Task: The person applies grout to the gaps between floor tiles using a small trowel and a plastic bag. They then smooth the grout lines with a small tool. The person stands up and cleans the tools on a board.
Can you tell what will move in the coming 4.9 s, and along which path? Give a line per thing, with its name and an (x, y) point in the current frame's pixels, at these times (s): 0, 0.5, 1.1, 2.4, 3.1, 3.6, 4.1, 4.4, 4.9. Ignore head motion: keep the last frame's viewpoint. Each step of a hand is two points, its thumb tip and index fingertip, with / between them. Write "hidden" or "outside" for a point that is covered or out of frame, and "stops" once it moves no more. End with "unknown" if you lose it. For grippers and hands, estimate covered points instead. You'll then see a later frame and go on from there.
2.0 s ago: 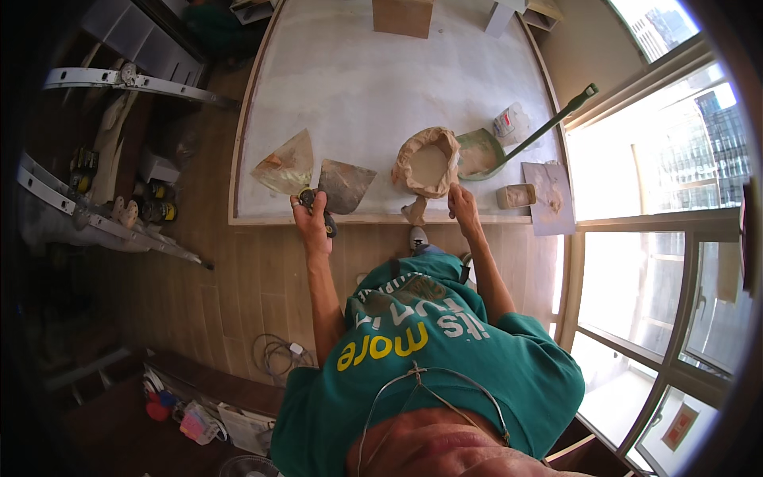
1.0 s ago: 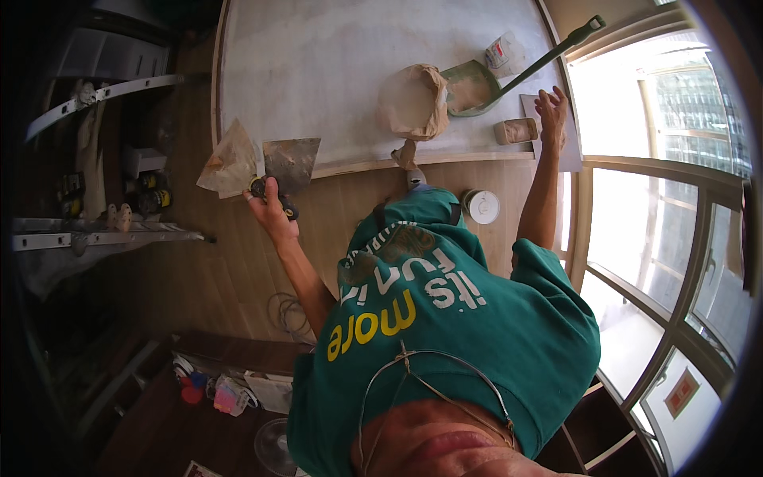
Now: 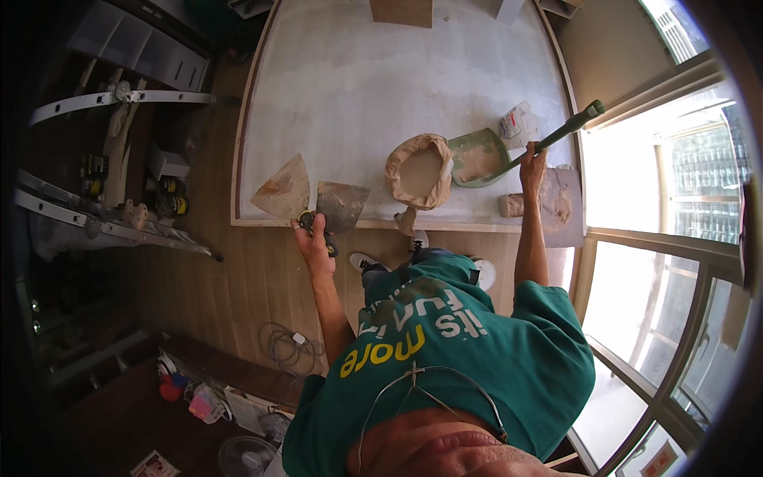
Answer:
right hand: (531, 142)/(534, 143) (527, 137)/(531, 139) (525, 143)/(527, 145) (471, 226)/(470, 221) (466, 233)/(463, 230) (466, 226)/(465, 223) stops

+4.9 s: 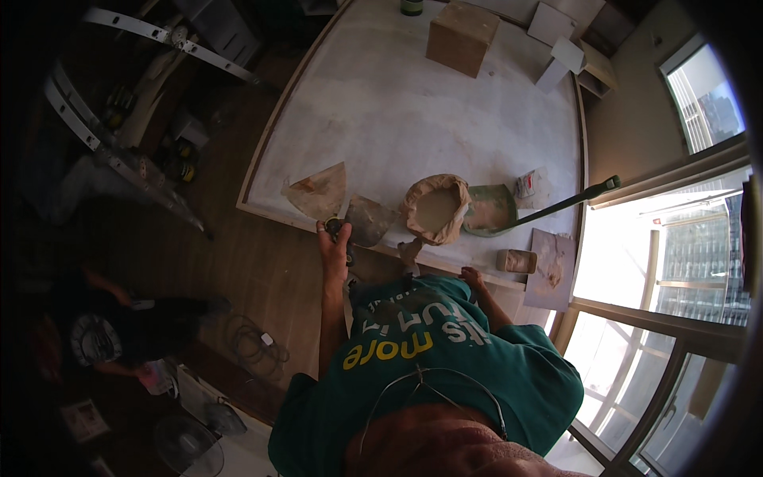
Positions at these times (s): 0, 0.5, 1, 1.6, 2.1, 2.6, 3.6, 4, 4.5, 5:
pair of wide metal putty knives with black-and-yellow handles: (340, 212) (340, 209) (322, 213) (318, 213) (309, 219) (305, 211) (348, 197) (353, 195) (379, 185) (372, 162)
left hand: (347, 225)/(335, 219) (350, 225)/(338, 218) (330, 227)/(320, 223) (323, 228)/(313, 218) (315, 234)/(307, 229) (309, 228)/(302, 222) (351, 216)/(344, 206) (359, 214)/(351, 201) (380, 207)/(372, 193) (373, 183)/(366, 175)
right hand: (460, 268)/(459, 266) (460, 269)/(458, 266) (442, 255)/(443, 262) (433, 257)/(431, 269) (419, 236)/(420, 247) (442, 193)/(442, 204) (424, 281)/(422, 282) (421, 235)/(419, 233) (440, 269)/(439, 268) (448, 243)/(447, 243)

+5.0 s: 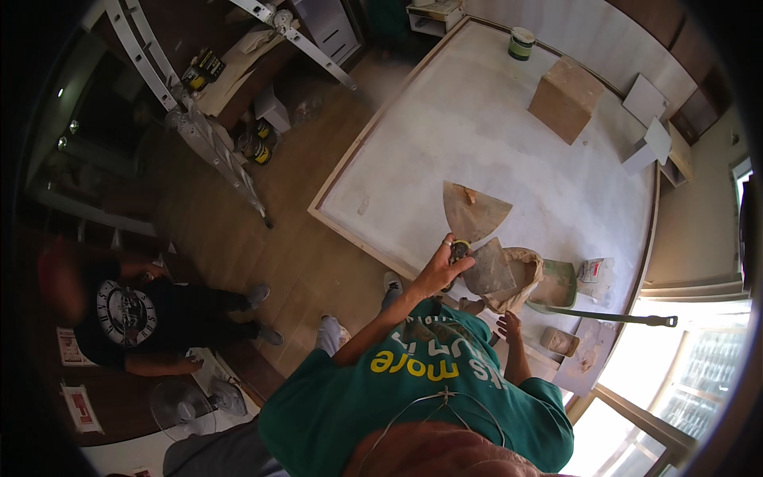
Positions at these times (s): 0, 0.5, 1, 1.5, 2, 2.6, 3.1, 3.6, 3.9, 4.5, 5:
pair of wide metal putty knives with black-and-yellow handles: (475, 236) (397, 183) (369, 194) (383, 169) (383, 200) (386, 193) (384, 178) (363, 163) (384, 180) (415, 197) (425, 177)
left hand: (471, 259)/(464, 245) (391, 200)/(395, 185) (365, 209)/(365, 201) (377, 185)/(378, 176) (373, 216)/(381, 201) (378, 209)/(385, 192) (379, 194)/(380, 186) (357, 175)/(356, 167) (379, 195)/(374, 186) (411, 212)/(407, 197) (418, 190)/(413, 180)
right hand: (504, 310)/(503, 309) (517, 229)/(512, 231) (447, 291)/(449, 287) (456, 296)/(458, 294) (442, 292)/(444, 289) (445, 290)/(446, 288) (449, 301)/(450, 298) (438, 310)/(439, 307) (446, 289)/(446, 285) (468, 283)/(467, 279) (484, 234)/(480, 229)

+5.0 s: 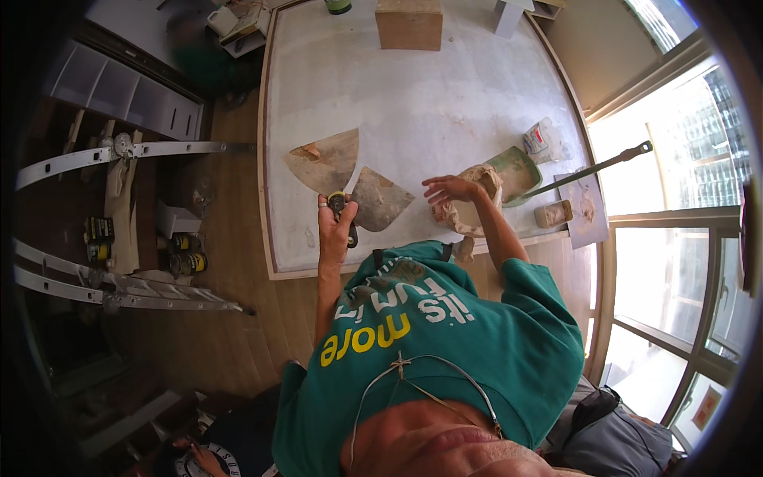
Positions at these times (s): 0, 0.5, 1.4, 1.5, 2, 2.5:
pair of wide metal putty knives with black-and-yellow handles: (348, 186) (311, 193) (300, 201) (297, 205) (297, 206) (291, 212)
left hand: (351, 203)/(340, 196) (319, 207)/(307, 200) (306, 214)/(297, 209) (303, 217)/(295, 213) (302, 218)/(294, 213) (300, 224)/(293, 218)
right hand: (432, 182)/(425, 180) (444, 139)/(442, 132) (431, 222)/(430, 214) (428, 229)/(427, 222) (431, 223)/(428, 217) (488, 105)/(496, 92)

